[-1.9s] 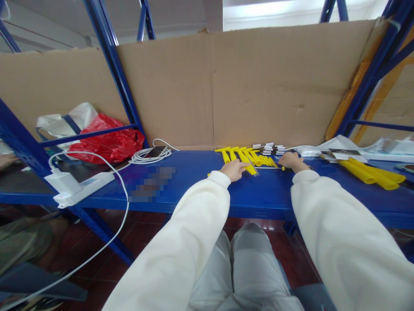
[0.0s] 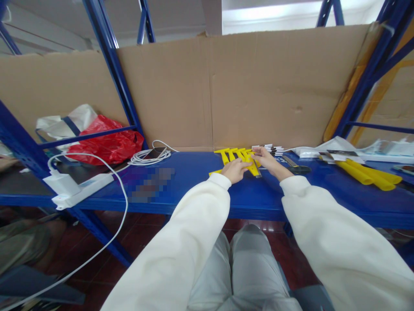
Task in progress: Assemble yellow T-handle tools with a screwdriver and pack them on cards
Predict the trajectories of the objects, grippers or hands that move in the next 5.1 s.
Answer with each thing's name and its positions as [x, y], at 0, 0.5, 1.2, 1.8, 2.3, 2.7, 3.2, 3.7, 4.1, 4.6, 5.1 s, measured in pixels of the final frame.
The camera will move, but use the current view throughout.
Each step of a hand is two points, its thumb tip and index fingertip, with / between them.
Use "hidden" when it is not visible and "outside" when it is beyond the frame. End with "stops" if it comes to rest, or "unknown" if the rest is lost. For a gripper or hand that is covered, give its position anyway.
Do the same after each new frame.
yellow T-handle scraper: [248, 168] [245, 166] [244, 165] [243, 164] [243, 164] [243, 164] [243, 165] [243, 164] [243, 165] [243, 165] [241, 154]
left hand: [245, 168]/[251, 165] [242, 167]/[246, 158] [238, 168]/[243, 157] [237, 167]/[243, 157] [238, 168]/[243, 158] [238, 168]/[244, 158] [238, 168]/[244, 158] [238, 168]/[244, 158] [238, 169]/[244, 158] [239, 168]/[244, 158] [243, 155]/[248, 152]
right hand: [248, 155]/[249, 150] [247, 160]/[248, 162] [244, 160]/[246, 161] [255, 154]/[255, 157] [284, 163]/[281, 161] [283, 161]/[280, 159] [282, 161]/[279, 161] [279, 162]/[274, 163] [278, 164]/[277, 165] [282, 159]/[277, 157] [254, 148]/[258, 145]

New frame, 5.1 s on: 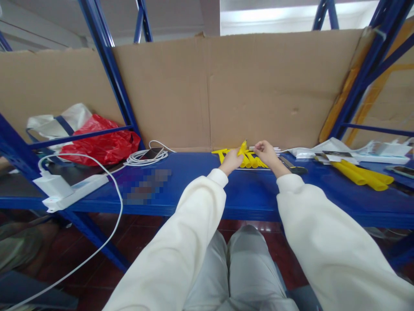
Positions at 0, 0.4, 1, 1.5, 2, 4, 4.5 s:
yellow T-handle scraper: [239, 155] [229, 171] [229, 174] stops
black and yellow screwdriver: [267, 169] [267, 169] [267, 169] [267, 169] [267, 169] hidden [282, 151]
left hand: [240, 156]/[246, 153] [240, 164]/[240, 159] [239, 166]/[239, 163] [239, 166]/[239, 162] [239, 165]/[239, 161] [234, 165]/[233, 160] [236, 165]/[232, 159]
right hand: [251, 149]/[256, 146] [239, 154]/[248, 152] [239, 161]/[246, 156] stops

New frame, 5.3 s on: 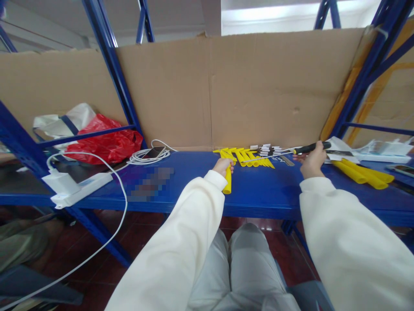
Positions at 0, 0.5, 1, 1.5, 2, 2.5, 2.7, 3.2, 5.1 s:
black and yellow screwdriver: [289, 152] [286, 151] [286, 150] [286, 150] [286, 150] [283, 149] [282, 149] [281, 149] [274, 147]
left hand: [235, 164]/[232, 158] [236, 164]/[235, 159] [236, 164]/[236, 160] [238, 163]/[236, 159] [237, 164]/[236, 160] [236, 163]/[234, 160] [236, 163]/[233, 160] [234, 163]/[234, 159] [229, 156]/[231, 154]

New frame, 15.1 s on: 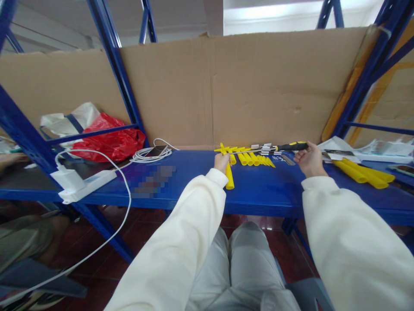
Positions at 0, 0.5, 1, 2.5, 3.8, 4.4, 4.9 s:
black and yellow screwdriver: [272, 149] [272, 148] [272, 149] [271, 147] [247, 167] stops
left hand: [230, 157]/[231, 154] [230, 157]/[231, 154] [230, 158]/[232, 154] [231, 157]/[233, 154] [232, 158]/[232, 148] [238, 166]/[240, 153] [238, 166]/[241, 158]
right hand: [303, 135]/[307, 147] [304, 136]/[305, 146] [304, 134]/[307, 148] [301, 135]/[302, 145] [268, 170]/[269, 163] [268, 166]/[273, 162] [284, 163]/[279, 162]

